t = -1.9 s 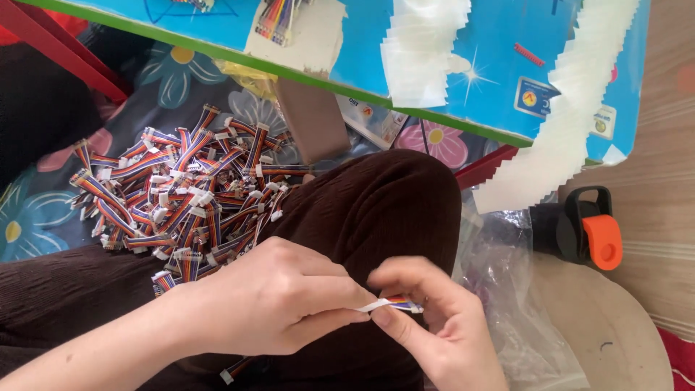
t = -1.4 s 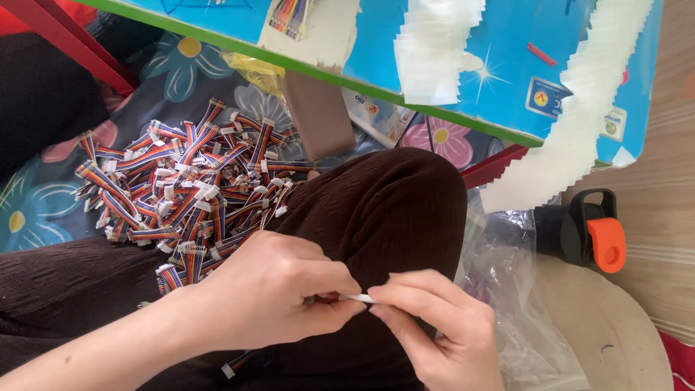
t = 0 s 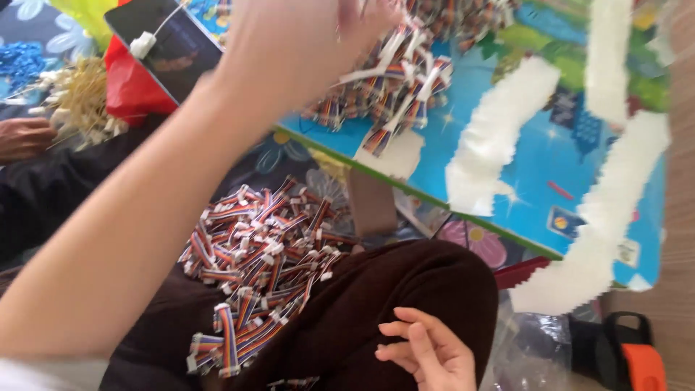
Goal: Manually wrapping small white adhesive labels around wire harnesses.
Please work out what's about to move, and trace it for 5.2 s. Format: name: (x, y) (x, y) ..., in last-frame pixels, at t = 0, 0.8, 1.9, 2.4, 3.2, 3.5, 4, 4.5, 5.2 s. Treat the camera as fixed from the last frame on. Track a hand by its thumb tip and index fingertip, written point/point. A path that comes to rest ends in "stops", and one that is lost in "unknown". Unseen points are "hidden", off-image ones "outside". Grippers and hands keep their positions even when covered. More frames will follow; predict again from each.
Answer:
multicolored wire harness: hidden (369, 340) (582, 323) (599, 331) (501, 345) (486, 319) (454, 316) (447, 324) (420, 342)
small white adhesive label: hidden hidden hidden (566, 317) (476, 345) (452, 323) (443, 317) (441, 309) (418, 341)
right hand: (419, 331)/(402, 315) (381, 336)/(353, 340) (578, 336)/(569, 325) (595, 344)/(582, 341) (515, 375)/(499, 372) (488, 344)/(471, 334) (455, 348)/(444, 317) (449, 347)/(457, 340) (420, 359)/(414, 347)

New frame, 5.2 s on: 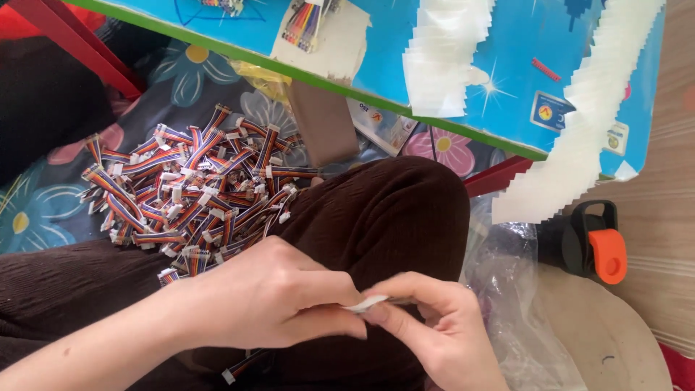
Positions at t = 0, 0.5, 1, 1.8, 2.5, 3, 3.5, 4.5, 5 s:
multicolored wire harness: (371, 303) (364, 298) (362, 310) (306, 139) hidden hidden hidden hidden hidden
multicolored wire harness: hidden hidden hidden hidden hidden (317, 246) (357, 309) (554, 232) (587, 259)
small white adhesive label: hidden hidden hidden hidden hidden hidden hidden (555, 222) (558, 266)
left hand: (352, 326)/(338, 315) (345, 306)/(349, 294) (353, 312)/(346, 308) (311, 104)/(309, 135) (258, 258)/(251, 227) (309, 328)/(294, 309) (351, 311)/(361, 303) (555, 204)/(565, 187) (534, 302)/(546, 298)
right hand: (376, 317)/(368, 305) (373, 315)/(371, 302) (372, 322)/(362, 314) (387, 265)/(355, 251) (369, 256)/(347, 244) (323, 258)/(300, 247) (360, 319)/(332, 318) (552, 250)/(542, 238) (574, 273)/(564, 271)

